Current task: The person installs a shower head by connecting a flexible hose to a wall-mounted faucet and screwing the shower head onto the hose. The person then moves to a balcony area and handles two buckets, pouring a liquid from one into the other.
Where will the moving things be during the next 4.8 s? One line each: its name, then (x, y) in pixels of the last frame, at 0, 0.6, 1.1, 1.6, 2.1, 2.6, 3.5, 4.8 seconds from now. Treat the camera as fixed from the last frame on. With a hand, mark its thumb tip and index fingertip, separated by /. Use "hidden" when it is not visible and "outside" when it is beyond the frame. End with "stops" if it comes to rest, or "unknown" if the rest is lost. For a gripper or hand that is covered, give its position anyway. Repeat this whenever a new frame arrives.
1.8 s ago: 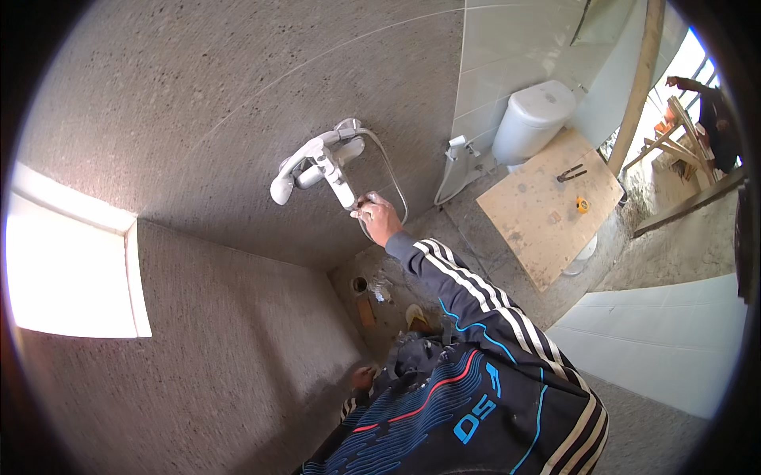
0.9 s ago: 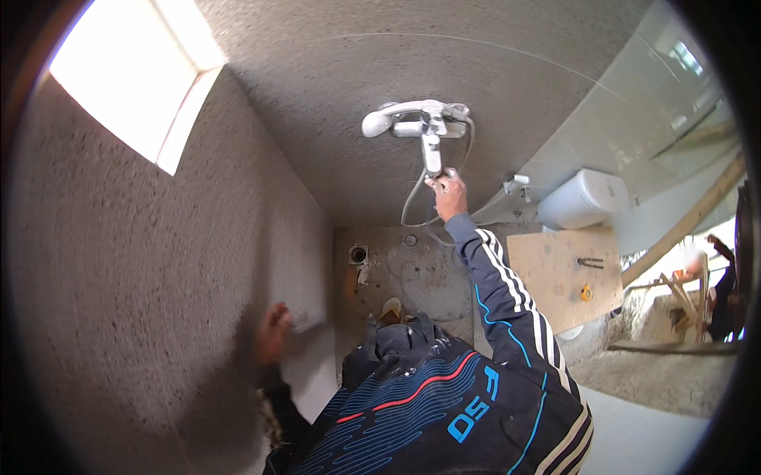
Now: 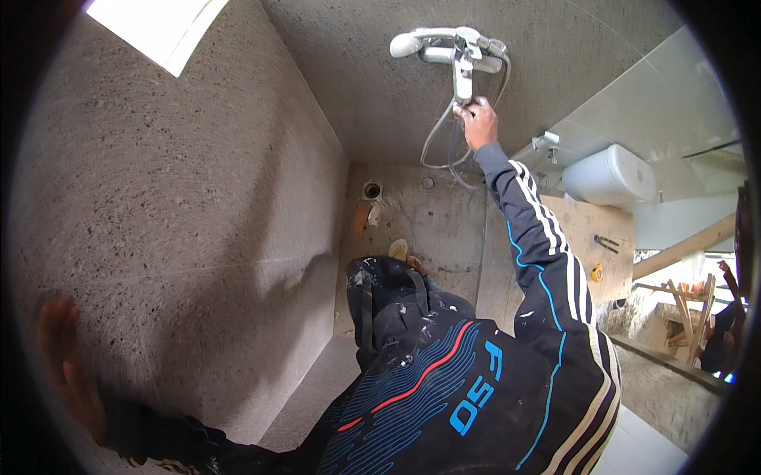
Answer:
clear plastic hose: (453, 154) (455, 154) (456, 153) (455, 152) (456, 154) (456, 153) (451, 110) (450, 108)
left hand: (64, 363)/(48, 307) (66, 357)/(46, 303) (65, 348)/(48, 295) (69, 338)/(55, 290) (74, 333)/(58, 288) (77, 336)/(62, 292) unknown
right hand: (457, 109)/(461, 106) (461, 108)/(465, 105) (460, 108)/(464, 104) (460, 108)/(463, 105) (459, 109)/(463, 106) (453, 109)/(458, 108) (444, 105)/(445, 107) (443, 104)/(445, 107)

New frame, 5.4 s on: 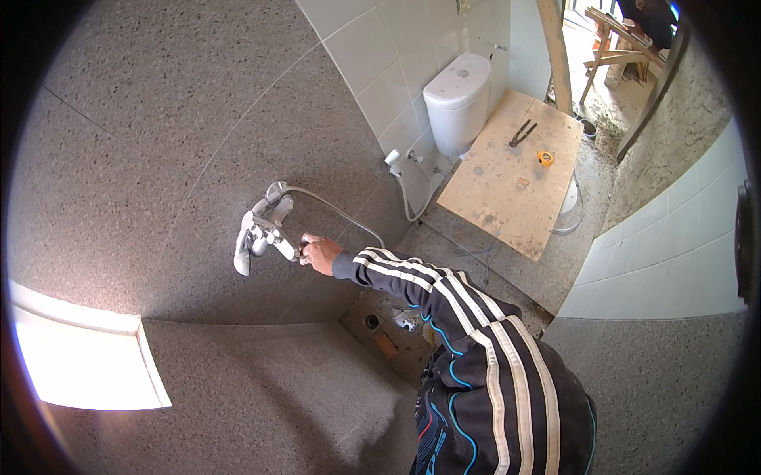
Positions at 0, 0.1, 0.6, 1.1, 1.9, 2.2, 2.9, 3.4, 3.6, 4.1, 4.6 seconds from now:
clear plastic hose: (308, 254) (310, 252) (316, 255) (342, 275) stops

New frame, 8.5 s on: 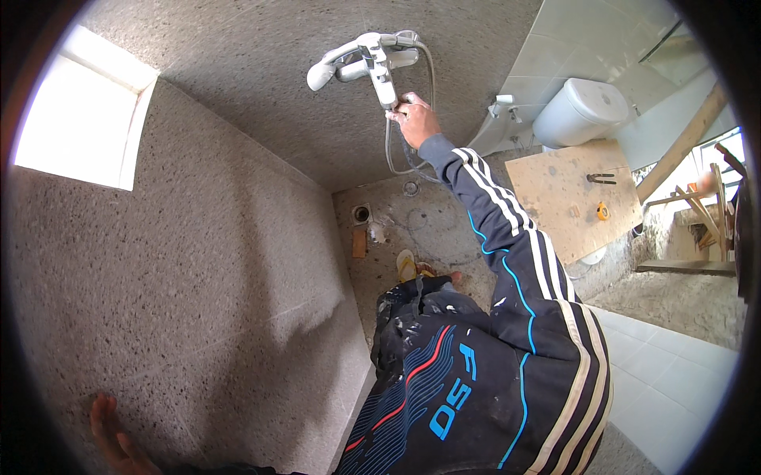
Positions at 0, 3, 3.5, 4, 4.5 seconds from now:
clear plastic hose: (409, 156) (383, 118) (383, 116) (402, 116) (401, 147)

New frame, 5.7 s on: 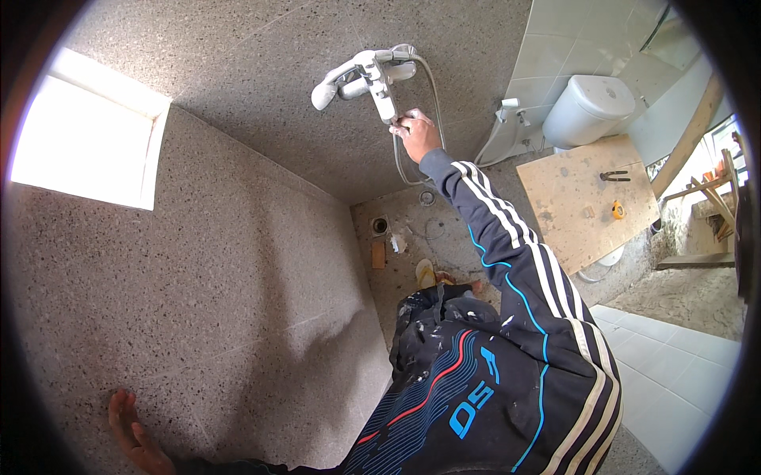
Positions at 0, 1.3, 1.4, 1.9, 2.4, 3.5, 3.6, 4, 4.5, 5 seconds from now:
clear plastic hose: (401, 135) (393, 146) (390, 140) (404, 144) (422, 152) (475, 204) (485, 203) (481, 200) (536, 242) (645, 321)
left hand: (131, 423)/(115, 397) (290, 184)/(282, 169) (341, 131)/(325, 114) (348, 93)/(353, 75) (359, 96)/(355, 76) (438, 220)/(441, 212) (442, 217)/(445, 213) (464, 214)/(465, 214) (525, 274)/(527, 270) (552, 318)/(558, 304)
right hand: (392, 129)/(395, 123) (386, 136)/(387, 134) (385, 134)/(385, 131) (399, 142)/(399, 140) (417, 151)/(417, 149) (442, 205)/(444, 203) (443, 205)/(445, 201) (465, 199)/(471, 190) (543, 267)/(545, 264) (657, 346)/(655, 339)

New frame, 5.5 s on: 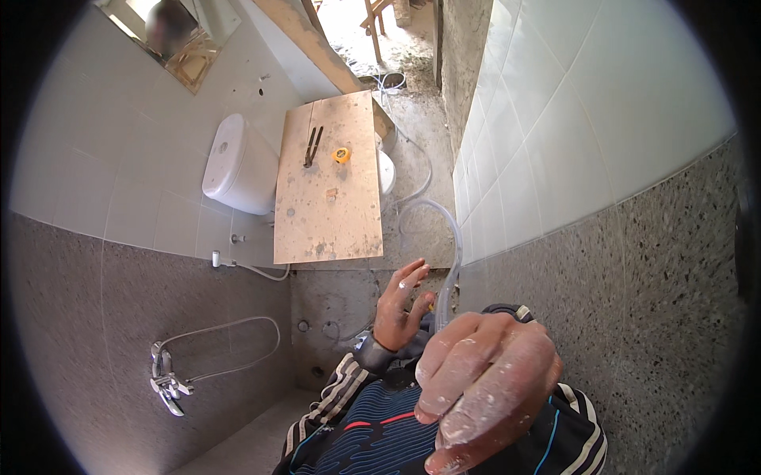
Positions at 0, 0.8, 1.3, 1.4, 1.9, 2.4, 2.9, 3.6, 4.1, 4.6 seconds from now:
clear plastic hose: (453, 237) (322, 205) (344, 118) (349, 88) outside outside (337, 59) (329, 98) (333, 101) (332, 109)
left hand: (428, 292)/(421, 264) (357, 273)/(352, 258) (333, 246)/(326, 238) (337, 240)/(329, 233) (362, 194)/(351, 195) (365, 116)/(357, 118) (351, 124)/(381, 129) (331, 145)/(352, 146) (338, 149)/(356, 150) (331, 155)/(347, 159)
right hand: (430, 470)/(456, 451) (498, 86)/(494, 75) outside outside outside outside outside (338, 7)/(332, 24) (348, 4)/(334, 21) (340, 14)/(333, 32)

